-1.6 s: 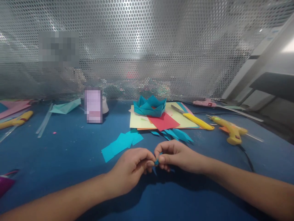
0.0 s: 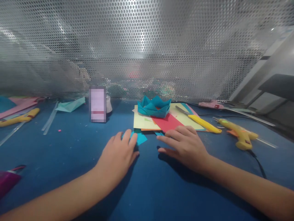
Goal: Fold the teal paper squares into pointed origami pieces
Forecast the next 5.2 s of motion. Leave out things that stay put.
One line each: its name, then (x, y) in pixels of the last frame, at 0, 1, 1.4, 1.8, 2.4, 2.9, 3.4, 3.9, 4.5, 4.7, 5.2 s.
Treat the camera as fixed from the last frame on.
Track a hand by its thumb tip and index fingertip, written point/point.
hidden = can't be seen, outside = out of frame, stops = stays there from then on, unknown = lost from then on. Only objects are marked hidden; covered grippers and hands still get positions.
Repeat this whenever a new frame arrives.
teal paper square: (131, 136) (154, 161) (155, 160) (156, 156) (155, 154) (157, 154) (157, 154) (157, 155) (157, 155) (157, 153) (157, 156)
left hand: (135, 151)/(137, 140) (152, 153)/(152, 154) (160, 162)/(157, 157) (157, 157)/(149, 149) (159, 155)/(147, 147) (159, 157)/(150, 150) (157, 158)/(148, 153) (156, 159)/(150, 160) (154, 159)/(159, 155) (155, 156)/(158, 152) (159, 157)/(161, 150)
right hand: (159, 148)/(159, 139) (162, 157)/(158, 159) (157, 161)/(162, 158) (157, 160)/(158, 152) (154, 162)/(164, 163) (154, 159)/(163, 160) (154, 159)/(164, 160) (155, 157)/(163, 156) (161, 142)/(166, 152) (161, 139)/(165, 150) (159, 145)/(165, 159)

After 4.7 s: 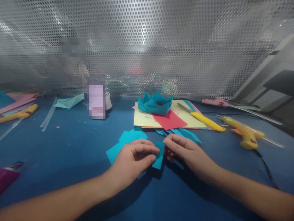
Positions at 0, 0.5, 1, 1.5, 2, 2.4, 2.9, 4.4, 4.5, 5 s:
teal paper square: (159, 156) (160, 159) (159, 155) (153, 146) (157, 158) (158, 162) (157, 164) (156, 155) (156, 156) (154, 155)
left hand: (156, 158)/(160, 154) (161, 160)/(163, 150) (156, 156)/(160, 147) (152, 148)/(153, 139) (160, 156)/(152, 151) (160, 156)/(152, 149) (161, 160)/(154, 150) (146, 166)/(155, 168) (145, 166)/(154, 169) (142, 164)/(151, 169)
right hand: (164, 139)/(168, 151) (161, 146)/(167, 160) (157, 158)/(166, 167) (160, 173)/(170, 184) (163, 157)/(154, 147) (162, 161)/(154, 153) (159, 167)/(155, 157) (160, 167)/(160, 169) (160, 166)/(160, 169) (158, 161)/(162, 165)

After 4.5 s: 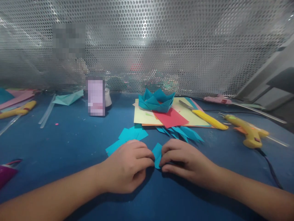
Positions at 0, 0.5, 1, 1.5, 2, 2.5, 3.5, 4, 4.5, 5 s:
right hand: (161, 167)/(161, 169) (160, 161)/(164, 165) (160, 162)/(160, 164) (161, 169)/(158, 168) (161, 168)/(160, 169) (161, 169)/(164, 171) (164, 171)/(166, 174) stops

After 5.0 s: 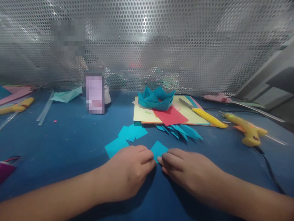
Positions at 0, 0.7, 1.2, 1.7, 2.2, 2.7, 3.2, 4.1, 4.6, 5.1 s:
teal paper square: (158, 150) (158, 152) (161, 159) (166, 170) (167, 164) stops
left hand: (146, 167)/(154, 169) (148, 168)/(154, 168) (148, 167)/(156, 164) (149, 177)/(164, 173) (147, 172)/(162, 167) (146, 168)/(162, 164) (147, 168)/(162, 165) (144, 171)/(161, 165) stops
right hand: (165, 167)/(164, 170) (169, 155)/(162, 155) (169, 152)/(155, 148) (167, 157)/(158, 158) (164, 148)/(161, 149) (166, 151)/(162, 156) (168, 152)/(162, 156) (172, 156)/(166, 159) (165, 154)/(163, 153) (166, 152)/(163, 155)

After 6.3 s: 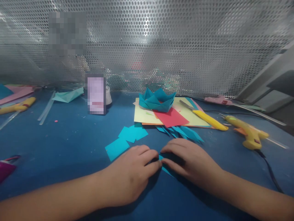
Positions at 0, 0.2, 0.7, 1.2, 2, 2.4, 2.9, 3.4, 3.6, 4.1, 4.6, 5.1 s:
left hand: (145, 173)/(163, 167) (146, 173)/(163, 168) (148, 174)/(163, 169) (146, 172)/(164, 168) (146, 173)/(164, 167) (145, 173)/(163, 168) (145, 173)/(164, 169) (146, 173)/(164, 169) (147, 175)/(165, 170) (146, 173)/(162, 168) (143, 166)/(158, 162) (143, 167)/(158, 163)
right hand: (164, 157)/(163, 157) (165, 155)/(166, 159) (165, 155)/(167, 160) (168, 158)/(165, 161) (170, 162)/(165, 163) (170, 162)/(167, 166) (169, 163)/(168, 167) (171, 164)/(169, 167) (172, 169)/(174, 173) (178, 158)/(173, 163) (172, 160)/(160, 162) (173, 154)/(168, 164)

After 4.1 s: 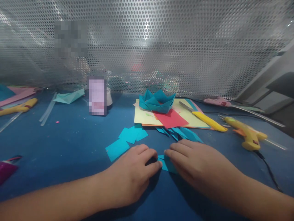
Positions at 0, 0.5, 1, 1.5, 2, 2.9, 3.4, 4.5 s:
teal paper square: (166, 164) (164, 164) (164, 163) (166, 162) (156, 149) (160, 158) stops
left hand: (147, 172)/(161, 167) (143, 166)/(158, 162) (143, 167)/(158, 163) (153, 167)/(165, 168) (157, 159)/(158, 162) (157, 166)/(162, 170) (151, 165)/(163, 172) (145, 172)/(162, 179)
right hand: (177, 157)/(173, 162) (171, 160)/(160, 162) (172, 154)/(168, 164) (167, 154)/(165, 161) (165, 160)/(160, 159) (170, 158)/(165, 164) (165, 161)/(165, 164) (164, 160)/(166, 162)

